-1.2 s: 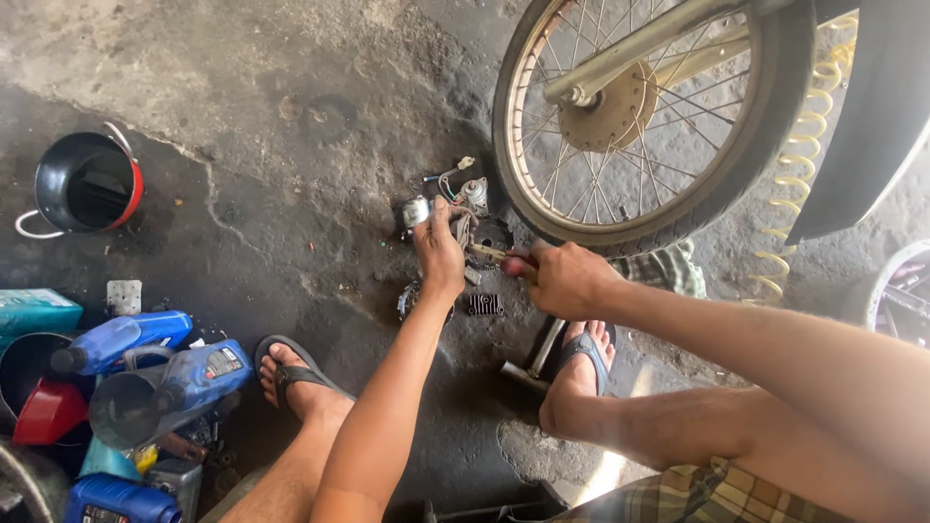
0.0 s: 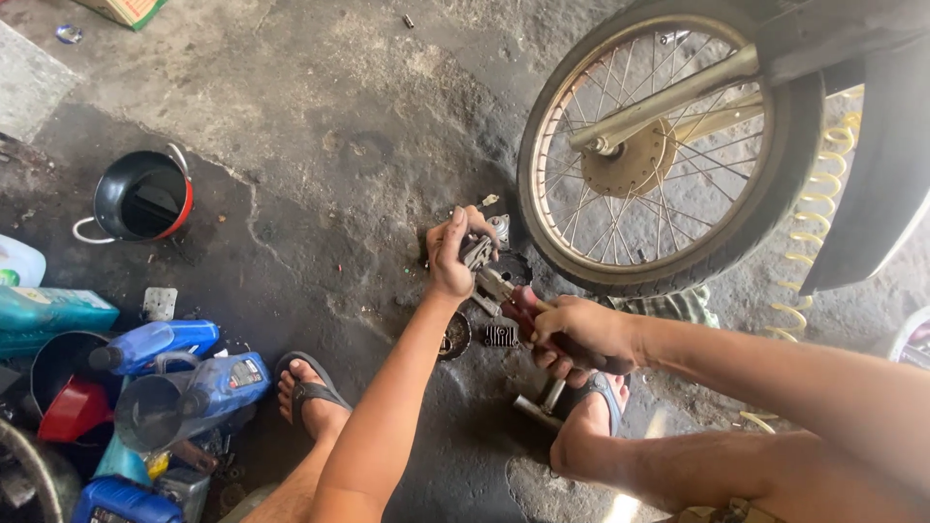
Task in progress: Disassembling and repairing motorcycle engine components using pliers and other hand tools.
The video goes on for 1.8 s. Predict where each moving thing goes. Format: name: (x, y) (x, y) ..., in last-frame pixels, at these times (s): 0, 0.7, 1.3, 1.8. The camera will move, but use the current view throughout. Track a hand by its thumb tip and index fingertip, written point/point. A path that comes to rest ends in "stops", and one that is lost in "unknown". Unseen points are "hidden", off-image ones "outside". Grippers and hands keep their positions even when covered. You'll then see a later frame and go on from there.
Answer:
red-handled pliers: (529, 307) (526, 277) (521, 290) (521, 281)
left hand: (454, 211)/(490, 242) (472, 216)/(490, 236) (460, 226)/(484, 246) (470, 225)/(485, 246)
right hand: (536, 341)/(540, 345) (560, 292)/(567, 278) (541, 312)/(548, 313) (553, 291)/(557, 275)

